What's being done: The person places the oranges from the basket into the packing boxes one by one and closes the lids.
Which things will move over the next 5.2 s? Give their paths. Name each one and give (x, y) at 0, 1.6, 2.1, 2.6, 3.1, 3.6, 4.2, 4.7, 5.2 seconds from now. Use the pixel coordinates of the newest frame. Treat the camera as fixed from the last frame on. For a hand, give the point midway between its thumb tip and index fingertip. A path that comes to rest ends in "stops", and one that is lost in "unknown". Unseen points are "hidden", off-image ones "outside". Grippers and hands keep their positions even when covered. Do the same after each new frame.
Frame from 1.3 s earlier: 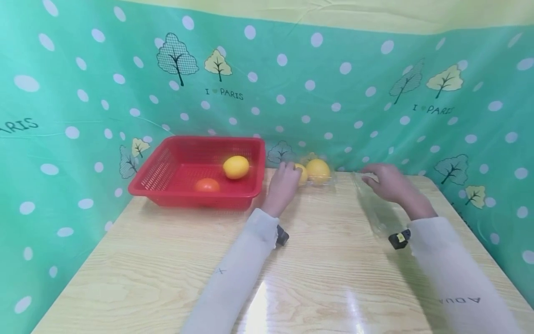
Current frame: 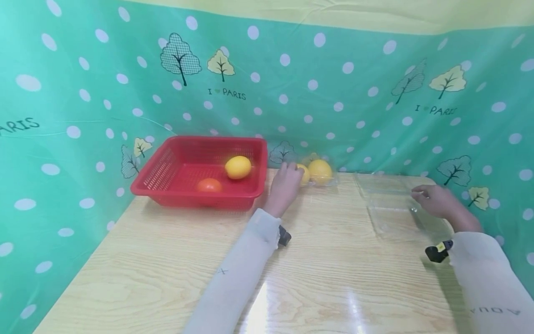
clear plastic clamshell box: (390, 206) hidden (388, 200) (378, 192) (355, 186) (340, 190) (320, 195) (316, 199) (315, 199)
left hand: (296, 176) (296, 176) (296, 177) (296, 177) (297, 177) (284, 171) (257, 166) (233, 169) (220, 182)

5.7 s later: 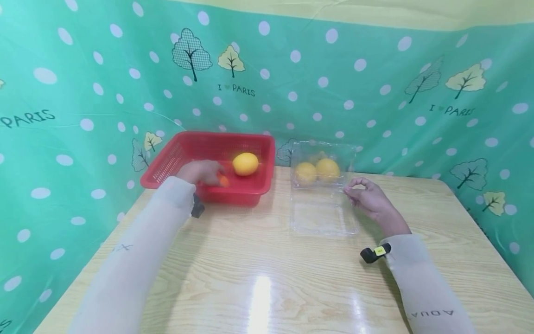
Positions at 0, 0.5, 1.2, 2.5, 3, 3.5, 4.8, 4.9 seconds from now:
clear plastic clamshell box: (322, 199) (322, 200) (322, 201) (325, 202) (330, 206) (331, 206) (322, 201) (323, 201)
red-orange tangerine: (219, 179) (217, 177) (239, 155) (306, 195) (317, 208) (315, 210) stops
left hand: (217, 185) (219, 179) (242, 155) (311, 196) (321, 213) (320, 216) (284, 175) (276, 169)

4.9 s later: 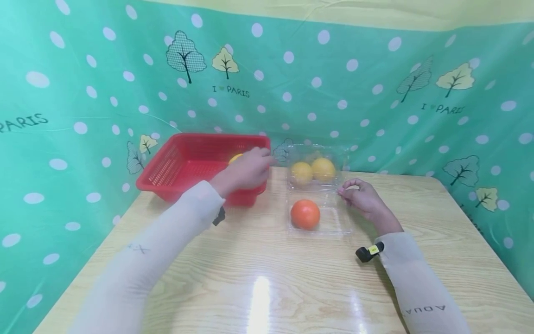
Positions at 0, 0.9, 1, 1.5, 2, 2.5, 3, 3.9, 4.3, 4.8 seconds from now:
yellow orange: (237, 160) (247, 164) (247, 164) (246, 165) (246, 169) (250, 166) (252, 157) (295, 162) (324, 178) (337, 200)
left hand: (271, 169) (245, 162) (247, 162) (246, 166) (246, 170) (249, 168) (253, 159) (304, 165) (326, 185) (340, 206)

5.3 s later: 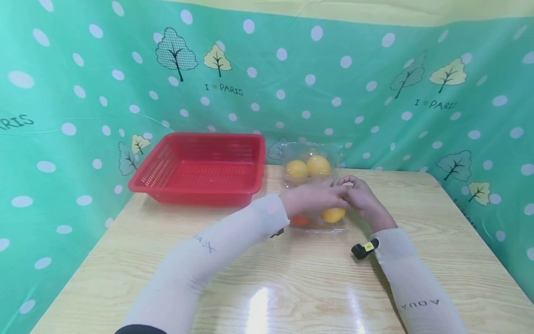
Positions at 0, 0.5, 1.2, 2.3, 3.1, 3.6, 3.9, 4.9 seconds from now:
clear plastic clamshell box: (315, 215) (314, 218) (312, 217) (312, 197) (312, 197) (312, 197) (312, 197) (311, 204)
left hand: (340, 217) (335, 214) (330, 213) (288, 144) (282, 143) (282, 146) (283, 149) (284, 186)
right hand: (338, 190) (335, 188) (335, 188) (334, 188) (334, 187) (338, 184) (346, 165) (349, 193)

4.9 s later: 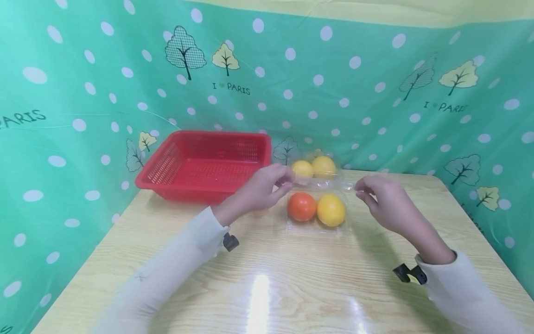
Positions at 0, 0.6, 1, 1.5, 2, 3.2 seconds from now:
left hand: (290, 186) (286, 218) (285, 227) (287, 228) (289, 227) (288, 222)
right hand: (356, 195) (355, 224) (352, 233) stops

